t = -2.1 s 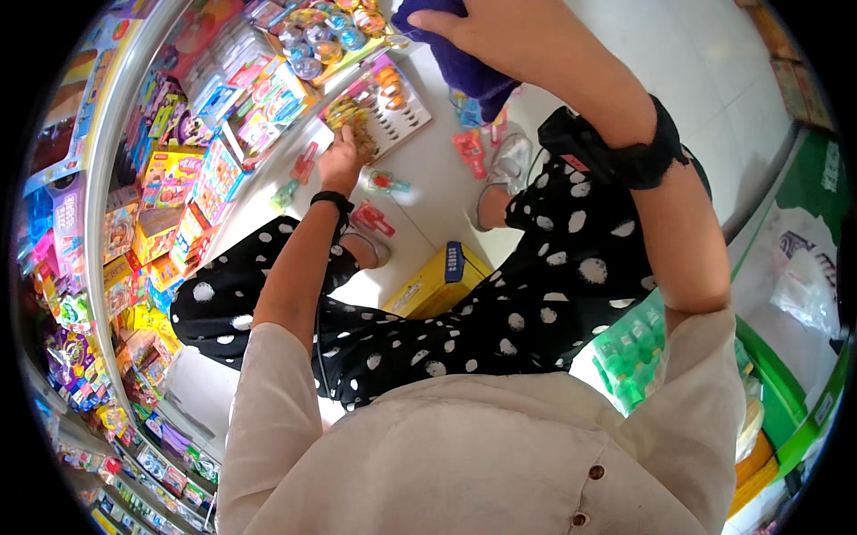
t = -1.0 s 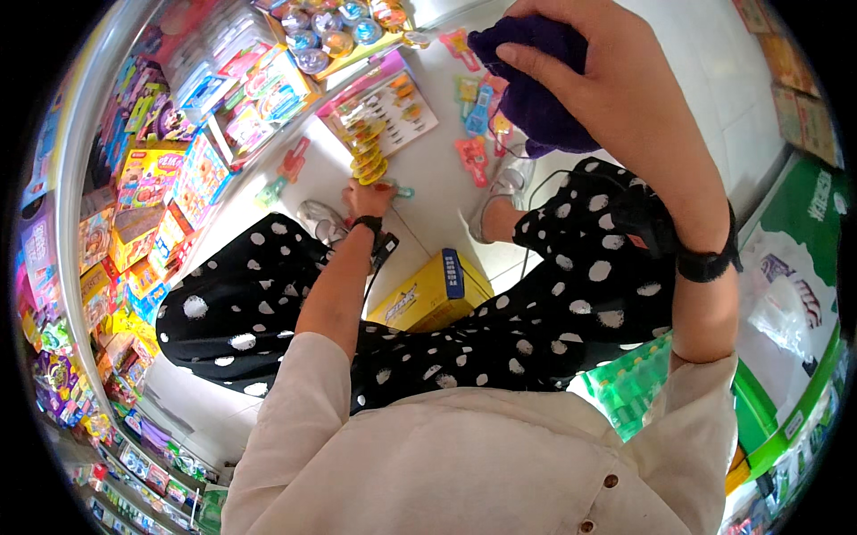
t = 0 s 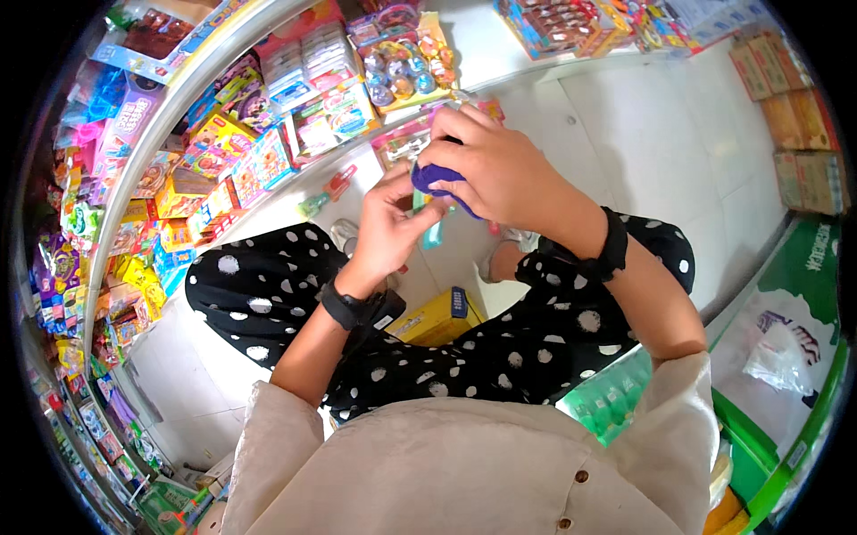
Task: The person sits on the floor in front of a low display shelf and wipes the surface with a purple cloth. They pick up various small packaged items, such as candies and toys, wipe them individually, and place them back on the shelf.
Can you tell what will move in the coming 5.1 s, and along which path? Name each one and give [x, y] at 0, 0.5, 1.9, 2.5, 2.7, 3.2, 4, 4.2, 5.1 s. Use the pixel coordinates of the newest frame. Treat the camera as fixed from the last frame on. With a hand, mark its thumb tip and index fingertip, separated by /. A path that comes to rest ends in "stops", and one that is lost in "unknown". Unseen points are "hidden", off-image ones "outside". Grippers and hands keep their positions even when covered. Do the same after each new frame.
purple cloth: [439, 181] [461, 173] [516, 216] [516, 221] [513, 218] [512, 219] [510, 249] [523, 227] [470, 176]
green lollipop packet: [428, 221] [392, 167] [401, 135] hidden hidden hidden hidden hidden hidden
red lollipop packet: [492, 208] [492, 208] [492, 208] [492, 208] [492, 208] [492, 208] [492, 208] [493, 209] [473, 224]
left hand: [444, 201]/[449, 184] [404, 182]/[403, 162] [405, 147]/[400, 138] [407, 148]/[403, 141] [405, 146]/[404, 140] [401, 146]/[405, 140] [461, 192]/[462, 175] [487, 219]/[488, 193] [468, 198]/[459, 167]
right hand: [442, 184]/[432, 164] [456, 158]/[450, 141] [460, 259]/[454, 253] [464, 263]/[455, 254] [464, 260]/[455, 251] [462, 259]/[453, 249] [464, 294]/[459, 279] [484, 272]/[479, 256] [478, 177]/[476, 157]

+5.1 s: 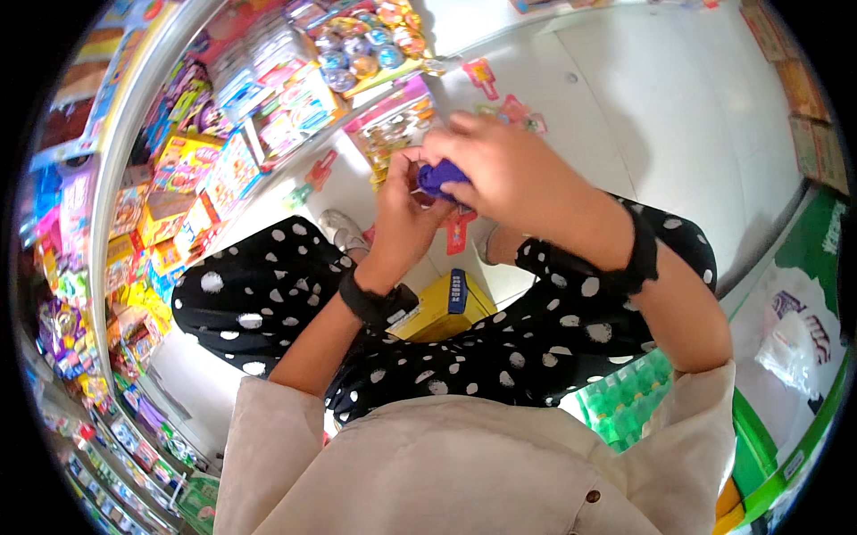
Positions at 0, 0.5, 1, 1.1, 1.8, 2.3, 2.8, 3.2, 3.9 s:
purple cloth: [442, 179] [387, 250] [367, 226] [379, 227] [362, 181] [405, 227] [396, 247] [386, 214] [498, 43]
red lollipop packet: [455, 227] [300, 335] hidden hidden outside [160, 529] outside [383, 374] [407, 127]
left hand: [450, 192]/[437, 156] [352, 213]/[352, 191] [294, 211]/[270, 198] [294, 209]/[264, 199] [336, 229]/[291, 166] [246, 217]/[294, 163] [244, 218]/[397, 257] [398, 237]/[392, 207] [402, 143]/[399, 133]
right hand: [453, 178]/[447, 155] [361, 246]/[352, 198] [357, 267]/[327, 210] [364, 260]/[344, 218] [376, 212]/[332, 169] [387, 225]/[369, 195] [361, 252]/[322, 218] [393, 225]/[384, 194] [490, 54]/[511, 34]

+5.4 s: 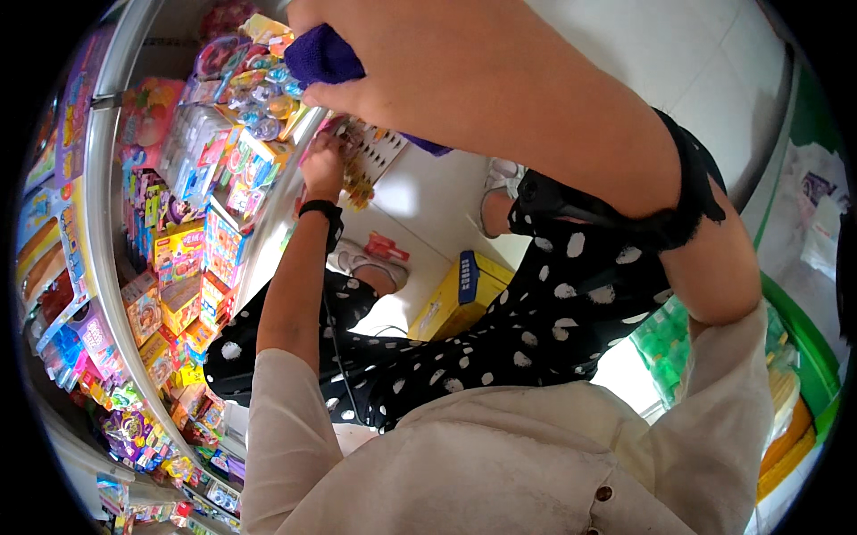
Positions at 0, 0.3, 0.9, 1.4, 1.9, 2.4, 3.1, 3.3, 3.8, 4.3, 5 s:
purple cloth: [328, 60] [353, 66] [372, 91] [374, 149] [291, 264] [277, 231] [375, 166] [361, 71] [363, 84] [351, 88] [350, 97]
red lollipop packet: [386, 247] [386, 247] [388, 251] [388, 232] [332, 266] [220, 343] [217, 227] [295, 172] [336, 149] [325, 148] hidden
left hand: [340, 150]/[338, 146] [341, 139]/[334, 138] [392, 241]/[372, 230] [405, 222]/[403, 215] [336, 251]/[314, 234] [292, 257]/[285, 251] [242, 193]/[244, 188] [308, 162]/[306, 159] [350, 149]/[342, 145] [352, 149]/[342, 146] [357, 141]/[349, 142]
right hand: [352, 78]/[376, 55] [342, 70]/[366, 38] [332, 103]/[335, 66] [354, 155]/[345, 122] [321, 261]/[265, 267] [303, 228]/[255, 237] [353, 157]/[332, 138] [329, 76]/[321, 51] [334, 82]/[337, 53] [332, 99]/[334, 71] [334, 107]/[329, 75]

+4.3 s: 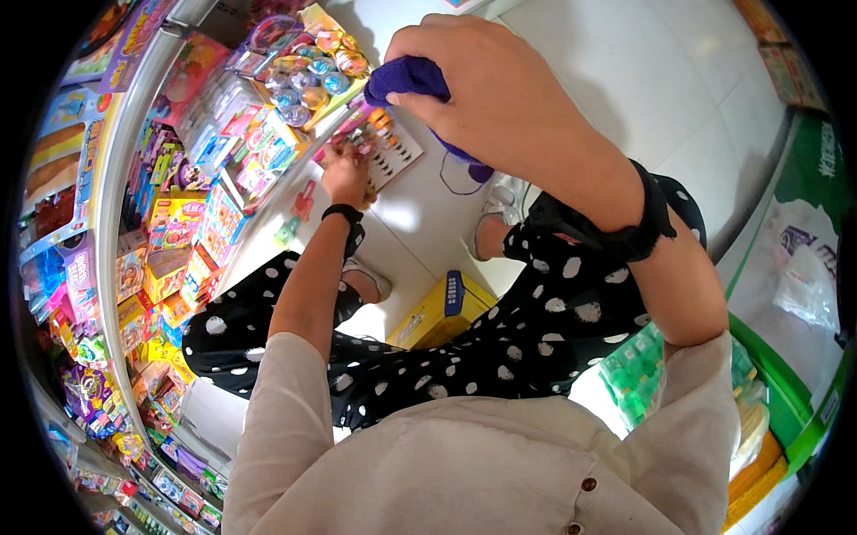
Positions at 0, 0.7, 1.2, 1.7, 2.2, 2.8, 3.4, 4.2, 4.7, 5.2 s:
purple cloth: [415, 88] [410, 96] [394, 112] [396, 112] [399, 114] [420, 141] [368, 152] [290, 268] [271, 235] [363, 182]
pink lollipop packet: [304, 201] [304, 201] [304, 201] [304, 201] [304, 201] [304, 199] [280, 233] [172, 503] [183, 424] [256, 246]
left hand: [363, 156]/[354, 151] [369, 149]/[361, 149] [305, 212]/[291, 221] [318, 198]/[306, 212] [325, 196]/[316, 197] [330, 197]/[310, 209] [319, 200]/[304, 203] [284, 263]/[270, 242] [293, 245]/[281, 225] [307, 183]/[307, 175]
right hand: [398, 93]/[403, 70] [395, 101]/[397, 73] [383, 117]/[373, 88] [390, 118]/[376, 92] [390, 114]/[377, 85] [415, 144]/[402, 116] [357, 153]/[347, 127] [292, 255]/[256, 240] [302, 244]/[262, 226] [341, 141]/[321, 113]

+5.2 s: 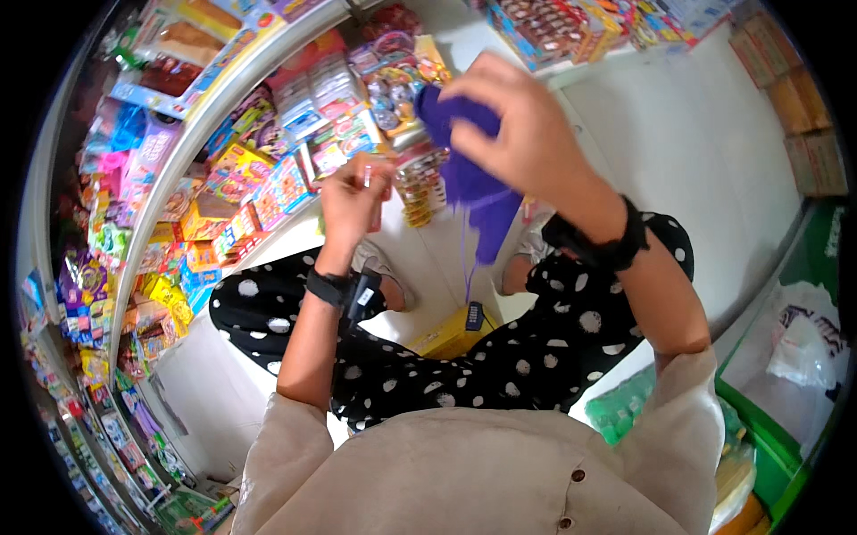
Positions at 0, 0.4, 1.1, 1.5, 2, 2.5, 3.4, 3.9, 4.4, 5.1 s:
purple cloth: [469, 160] [537, 87] [549, 89] [550, 89] [527, 94] [524, 95] [521, 94] [516, 99] [512, 101] [500, 104]
pink lollipop packet: [375, 174] [433, 170] [437, 159] [431, 160] [429, 158] [420, 158] hidden hidden hidden hidden
left hand: [391, 171]/[392, 165] [430, 170]/[422, 169] [432, 179]/[426, 169] [427, 181]/[428, 176] [429, 178]/[428, 174] [420, 176]/[420, 173] [438, 179]/[435, 174] [417, 197]/[412, 191] [402, 202]/[400, 197] [413, 209]/[407, 184]
right hand: [463, 129]/[458, 105] [533, 70]/[534, 55] [541, 85]/[546, 66] [543, 86]/[547, 69] [520, 93]/[522, 76] [520, 94]/[522, 77] [512, 97]/[517, 77] [506, 100]/[513, 82] [502, 98]/[509, 84] [490, 100]/[495, 86]

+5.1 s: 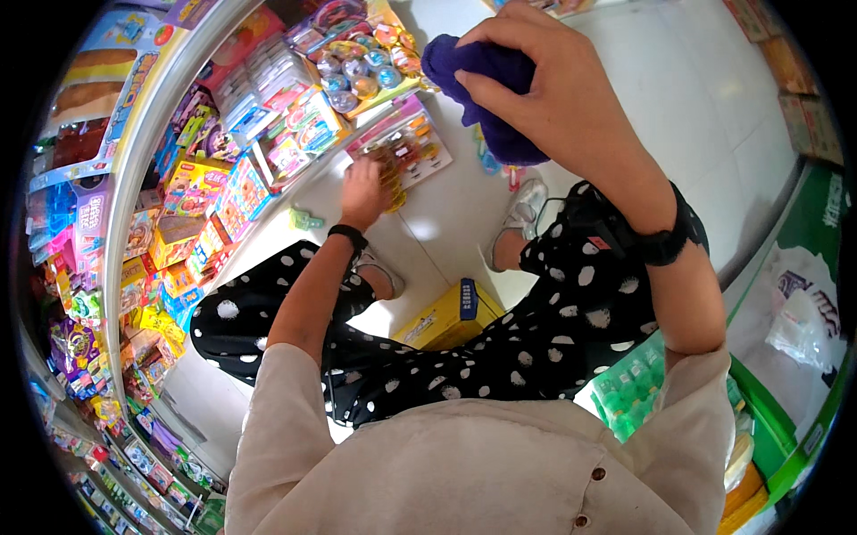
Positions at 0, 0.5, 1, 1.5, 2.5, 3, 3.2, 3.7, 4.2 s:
purple cloth: [485, 87] [491, 101] [475, 112] [458, 137] [399, 204] [390, 204] [397, 189] [503, 86] [528, 80]
green lollipop packet with orange candy: [305, 218] [305, 218] [305, 218] [303, 217] [355, 248] [313, 222] [316, 219] [391, 177] [377, 146]
left hand: [391, 188]/[380, 161] [407, 186]/[370, 146] [368, 197]/[339, 180] [327, 213]/[322, 219] [399, 219]/[375, 170] [331, 232]/[296, 185] [322, 227]/[299, 188] [397, 182]/[383, 162] [406, 161]/[402, 147]
right hand: [472, 83]/[477, 61] [476, 88]/[472, 60] [471, 98]/[463, 71] [458, 136]/[445, 108] [397, 224]/[376, 177] [400, 217]/[394, 180] [405, 202]/[402, 165] [471, 66]/[491, 25] [512, 83]/[524, 48]

